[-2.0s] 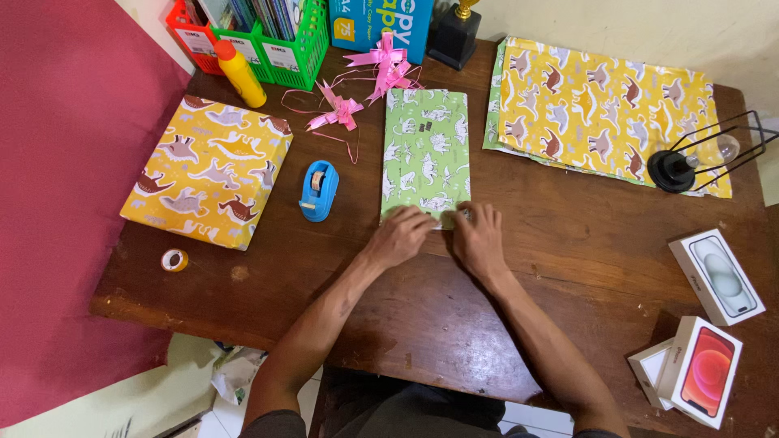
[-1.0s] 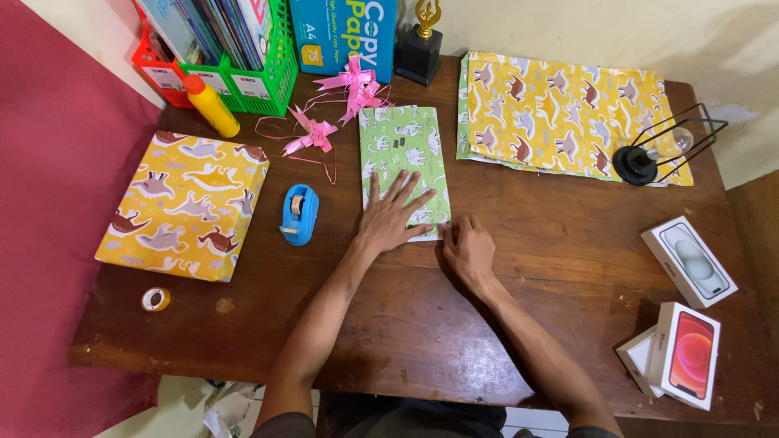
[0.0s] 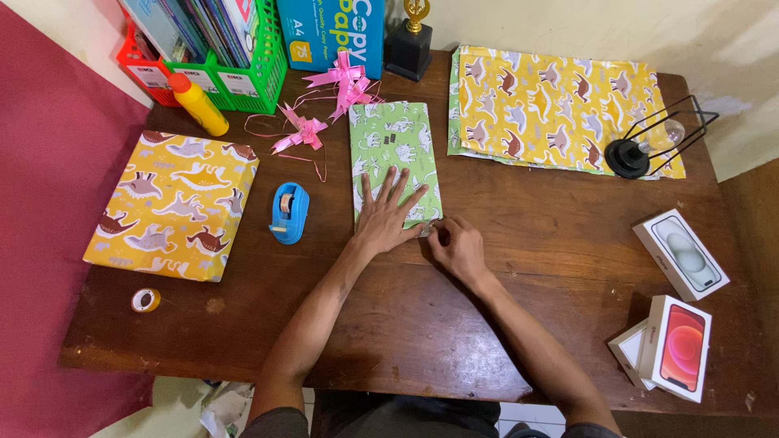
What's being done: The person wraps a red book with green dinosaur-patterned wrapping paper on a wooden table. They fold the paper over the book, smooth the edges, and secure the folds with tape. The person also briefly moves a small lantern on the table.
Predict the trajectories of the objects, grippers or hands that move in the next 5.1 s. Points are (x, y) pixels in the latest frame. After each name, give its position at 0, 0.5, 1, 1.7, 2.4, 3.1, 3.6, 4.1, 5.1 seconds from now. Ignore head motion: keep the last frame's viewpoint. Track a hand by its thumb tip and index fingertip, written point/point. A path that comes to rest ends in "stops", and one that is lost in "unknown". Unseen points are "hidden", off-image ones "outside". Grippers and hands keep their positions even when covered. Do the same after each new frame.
right hand: (432, 231)/(437, 225) (435, 231)/(432, 223) (439, 224)/(442, 217) (436, 223)/(447, 208) (432, 224)/(448, 200) (431, 231)/(444, 197) (436, 226)/(453, 189) (430, 227)/(453, 191) (428, 226)/(446, 195)

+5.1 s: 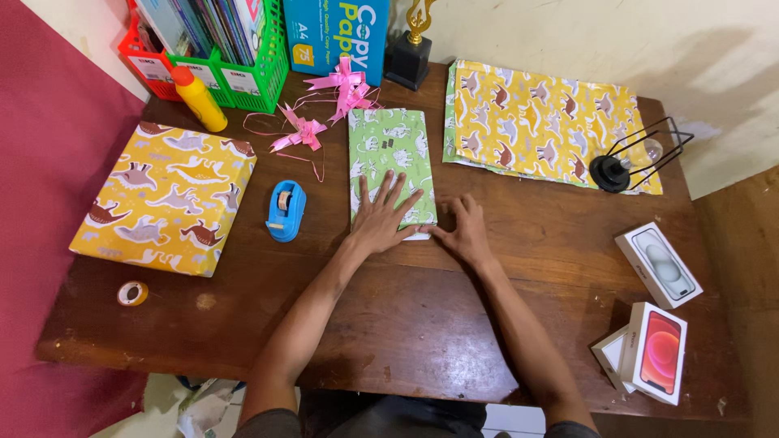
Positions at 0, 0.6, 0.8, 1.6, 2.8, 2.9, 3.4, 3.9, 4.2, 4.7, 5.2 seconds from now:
left hand: (420, 228)/(421, 191) (419, 228)/(421, 191) (418, 230)/(421, 192) (420, 229)/(421, 191) (418, 228)/(421, 190) (417, 229)/(421, 191) (413, 229)/(420, 196) (372, 229)/(367, 197) (357, 224)/(343, 223) (355, 227)/(344, 232) (360, 230)/(353, 230)
right hand: (423, 231)/(442, 201) (430, 227)/(448, 195) (423, 227)/(439, 202) (429, 232)/(445, 200) (425, 226)/(432, 217) (429, 227)/(433, 213) (421, 229)/(431, 225) (385, 228)/(386, 215) (369, 222)/(371, 210) stops

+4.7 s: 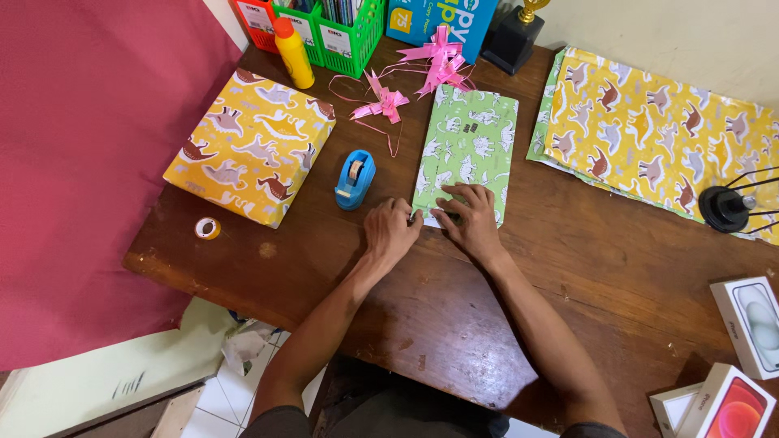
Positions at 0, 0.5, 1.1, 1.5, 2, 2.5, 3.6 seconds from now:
left hand: (419, 212)/(406, 214) (424, 216)/(416, 215) (422, 224)/(418, 219) (423, 229)/(423, 217) (423, 211)/(424, 206) (425, 213)/(427, 210) (434, 229)/(450, 219)
right hand: (435, 213)/(439, 202) (434, 213)/(439, 202) (433, 215)/(437, 203) (434, 214)/(438, 203) (436, 213)/(439, 202) (435, 213)/(439, 202) (501, 243)/(497, 231)

